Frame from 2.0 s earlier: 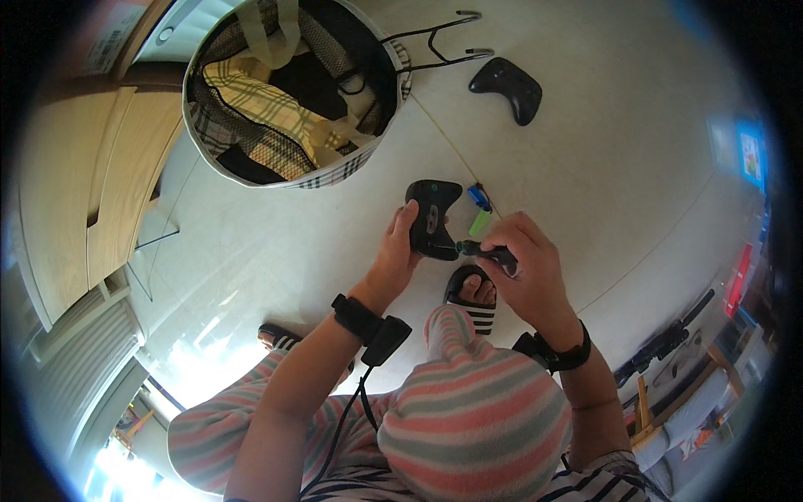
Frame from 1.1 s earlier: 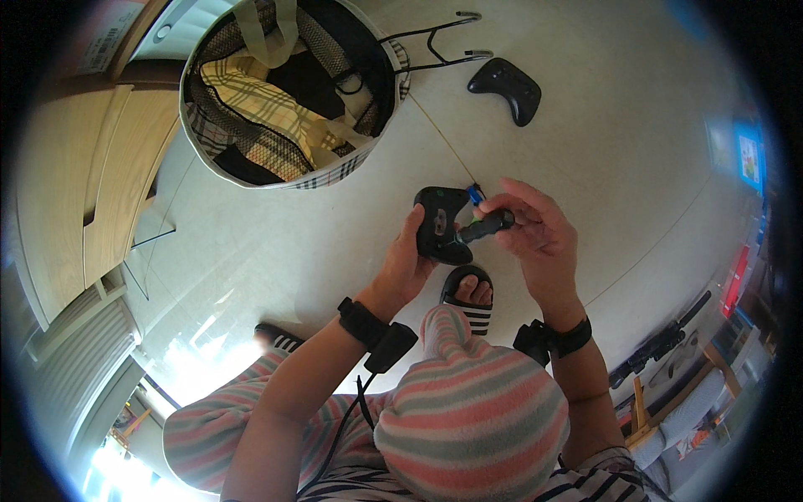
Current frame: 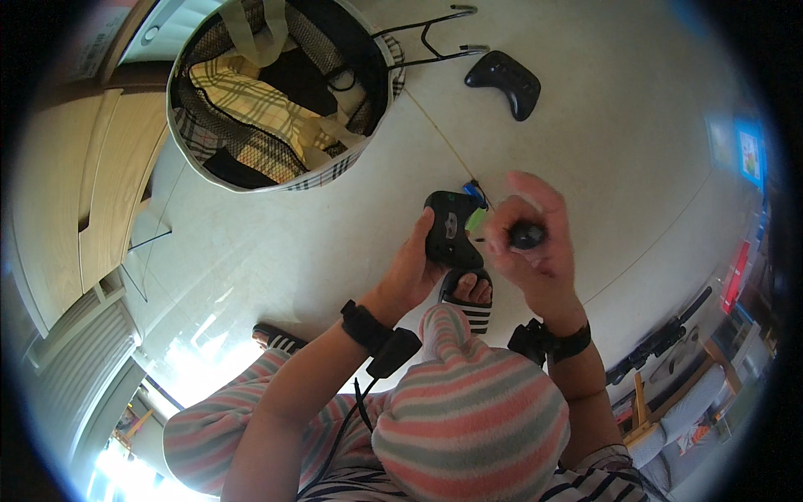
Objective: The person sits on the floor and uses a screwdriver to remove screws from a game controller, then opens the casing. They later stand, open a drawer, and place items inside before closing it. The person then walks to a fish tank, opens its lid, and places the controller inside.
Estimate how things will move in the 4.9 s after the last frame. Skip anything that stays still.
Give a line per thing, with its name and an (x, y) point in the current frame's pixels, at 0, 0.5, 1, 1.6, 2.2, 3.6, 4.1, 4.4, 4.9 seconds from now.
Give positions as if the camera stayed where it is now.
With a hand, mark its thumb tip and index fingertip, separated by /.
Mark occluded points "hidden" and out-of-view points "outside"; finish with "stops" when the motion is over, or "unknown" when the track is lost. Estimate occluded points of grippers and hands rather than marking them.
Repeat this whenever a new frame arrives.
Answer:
black game controller with oval label: (452, 228) (443, 221) (448, 228) (446, 219) (461, 209) (455, 215) (451, 218) (480, 212) (424, 208)
black and green screwdriver: (521, 235) (484, 248) (494, 242) (503, 214) hidden hidden hidden hidden (498, 183)
black battery cover with oval label: (450, 225) (450, 220) (458, 205) (460, 163) stops
black and silver AA battery: hidden hidden hidden (446, 218) (459, 216) hidden (425, 213) (399, 198) (390, 205)
left hand: (429, 209)/(460, 214) (424, 203)/(453, 211) (423, 211)/(447, 214) (416, 205)/(436, 204) (440, 212)/(438, 189) (445, 240)/(442, 189) (434, 218)/(437, 204) (397, 206)/(395, 188) (424, 193)/(421, 183)
right hand: (490, 248)/(491, 193) (459, 250)/(461, 224) (475, 234)/(475, 212) (480, 197)/(479, 188) (461, 200)/(458, 186) (453, 210)/(456, 201) (450, 207)/(449, 201) (489, 197)/(486, 192) (472, 183)/(486, 164)

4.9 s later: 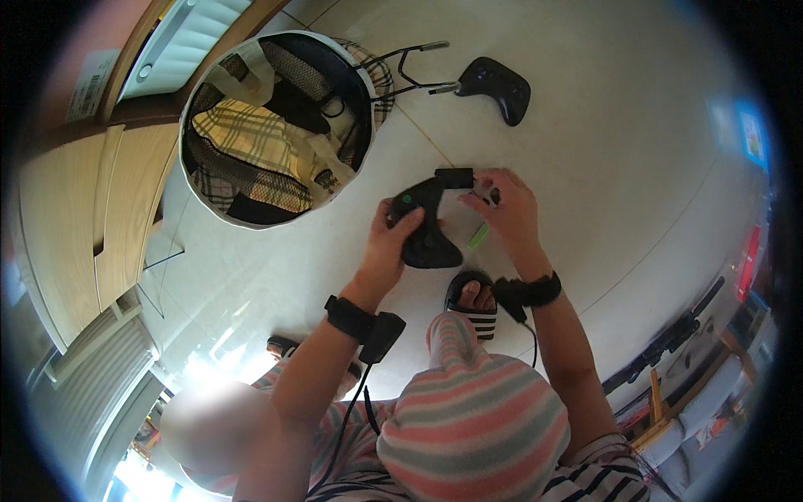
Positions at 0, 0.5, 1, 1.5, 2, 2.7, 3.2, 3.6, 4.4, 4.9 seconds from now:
black game controller with oval label: (422, 226) (409, 214) (416, 209) (418, 213) (421, 212) (422, 208) (421, 208) (414, 204) stops
black and green screwdriver: (493, 197) (492, 215) (476, 229) (497, 223) (534, 228) (501, 240) (498, 232) (487, 243) stops
black battery cover with oval label: (455, 178) (447, 196) (428, 224) (424, 227) (423, 220) (426, 215) (426, 214) (420, 211) stops
black and silver AA battery: (386, 229) (373, 240) (357, 253) stops
left hand: (420, 212)/(418, 202) (365, 194)/(406, 183) (388, 198)/(404, 182) (421, 213)/(411, 189) (393, 199)/(410, 184) (431, 225)/(410, 185) (432, 226)/(411, 186) (426, 224)/(397, 180) (425, 220)/(390, 177) (427, 220)/(391, 176)
right hand: (468, 199)/(481, 178) (463, 210)/(467, 194) (439, 228)/(443, 219) (466, 220)/(476, 205) (519, 224)/(527, 200) (502, 244)/(531, 211) (502, 232)/(530, 202) (500, 254)/(502, 239) (501, 258)/(518, 236) (500, 255)/(518, 237)

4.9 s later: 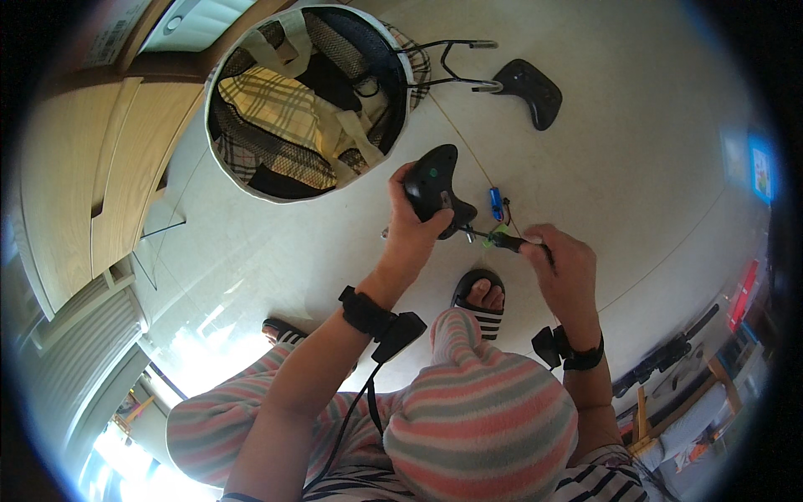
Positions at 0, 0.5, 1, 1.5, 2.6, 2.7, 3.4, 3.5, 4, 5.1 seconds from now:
black game controller with oval label: (435, 192) (434, 193) (435, 194) (440, 196) (443, 198) (444, 198) (424, 190) (422, 188) (398, 188) (398, 188)
plain black game controller: (532, 89) (532, 89) (532, 89) (532, 89) (532, 89) (532, 89) (532, 89) (533, 87) (497, 214) (436, 185)
black and green screwdriver: (511, 242) (511, 245) (512, 246) (508, 249) (502, 255) (501, 254) (579, 110) (553, 94) (525, 197) (515, 256)
black battery cover with oval label: (445, 201) (446, 202) (446, 203) (448, 205) (450, 211) (451, 212) (413, 198) (411, 195) (412, 195) hidden
left hand: (449, 213)/(417, 166) (448, 213)/(416, 166) (450, 213)/(418, 168) (451, 215)/(420, 170) (449, 219)/(422, 170) (449, 221)/(423, 172) (418, 201)/(389, 170) (409, 202)/(380, 171) (473, 227)/(461, 186) (439, 189)/(436, 168)
right hand: (518, 255)/(538, 239) (516, 257)/(533, 238) (519, 257)/(534, 246) (514, 264)/(533, 244) (505, 259)/(518, 260) (505, 259)/(518, 261) (553, 110)/(569, 107) (537, 98)/(562, 89) (524, 207)/(499, 211) (515, 269)/(529, 256)

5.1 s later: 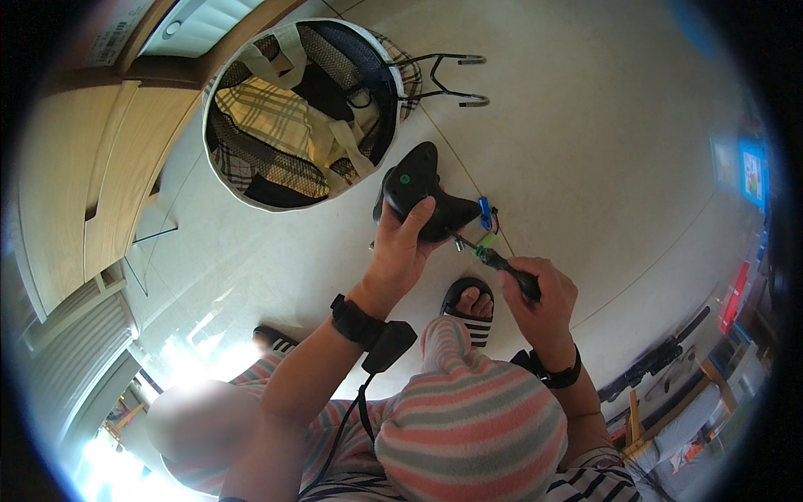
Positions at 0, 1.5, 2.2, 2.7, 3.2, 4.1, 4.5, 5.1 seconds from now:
plain black game controller: (424, 196) (431, 193) (451, 193) (455, 195) (443, 201) (450, 215) stops
black and green screwdriver: (501, 264) (494, 263) (514, 264) (519, 271) (527, 269) (524, 259) (522, 257) (523, 248)
left hand: (427, 199)/(424, 178) (450, 212)/(416, 183) (476, 220)/(422, 171) (478, 221)/(428, 175) (451, 207)/(438, 182) (455, 215)/(451, 198) stops
right hand: (501, 277)/(515, 264) (500, 275)/(505, 258) (515, 278)/(520, 249) (523, 278)/(530, 260) (520, 281)/(552, 260) (556, 283)/(568, 255) (553, 289)/(566, 261) (536, 270)/(563, 238)

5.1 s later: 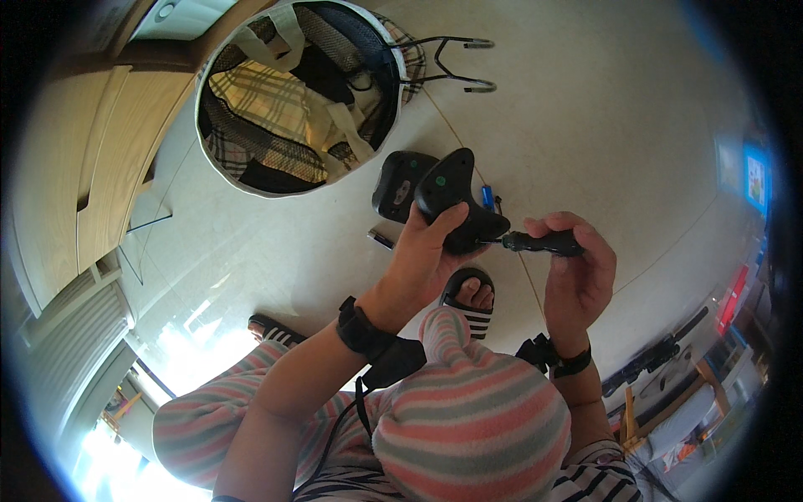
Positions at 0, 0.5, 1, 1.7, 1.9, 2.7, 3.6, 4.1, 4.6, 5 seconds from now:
plain black game controller: (454, 205) (460, 210) (475, 206) (475, 213) (476, 214) (459, 213) (481, 204) stops
black and green screwdriver: (531, 242) (556, 243) (521, 279) (526, 247) (526, 247) (552, 236) (481, 196) (463, 204) (457, 207) (456, 200)
left hand: (460, 204)/(458, 191) (458, 205)/(451, 188) (473, 217)/(436, 167) (467, 243)/(455, 171) (466, 246)/(458, 181) (457, 238)/(459, 201) (425, 186)/(435, 171) (418, 191)/(424, 172) (431, 213)/(444, 185) (427, 200)/(440, 176)
right hand: (543, 265)/(573, 233) (614, 256)/(625, 222) (502, 239)/(507, 217) (490, 241)/(512, 208) (489, 243)/(518, 207) (578, 208)/(566, 192) (537, 232)/(552, 194) (488, 248)/(513, 214) (497, 242)/(487, 224) (494, 238)/(483, 216)

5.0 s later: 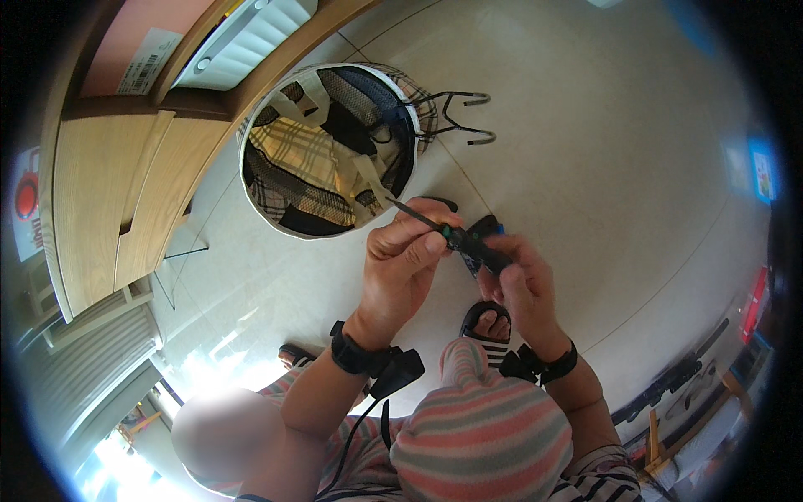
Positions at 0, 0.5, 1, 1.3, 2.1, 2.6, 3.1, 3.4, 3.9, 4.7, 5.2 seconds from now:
plain black game controller: (481, 241) (481, 241) (481, 241) (481, 241) (481, 241) (481, 241) (487, 251) (484, 255) (475, 256) (476, 263) (477, 263)
black and green screwdriver: (460, 241) (460, 237) (457, 240) (471, 247) (473, 252) (512, 240) (561, 281) (522, 275) (542, 270) (528, 280) (523, 281)
left hand: (436, 243)/(445, 223) (431, 233)/(443, 218) (446, 248)/(456, 223) (451, 257)/(461, 229) (457, 258)/(464, 235) (483, 261)/(480, 211) (491, 284)/(492, 243) (484, 277)/(481, 235) (477, 281)/(480, 243) (481, 296)/(487, 253) (481, 296)/(487, 253)
right hand: (495, 271)/(487, 253) (494, 268)/(487, 263) (495, 268)/(483, 265) (501, 263)/(486, 253) (528, 245)/(497, 282) (563, 245)/(545, 239) (550, 259)/(548, 260) (506, 269)/(509, 262) (534, 257)/(538, 246) (528, 279)/(544, 267) (524, 278)/(538, 262)

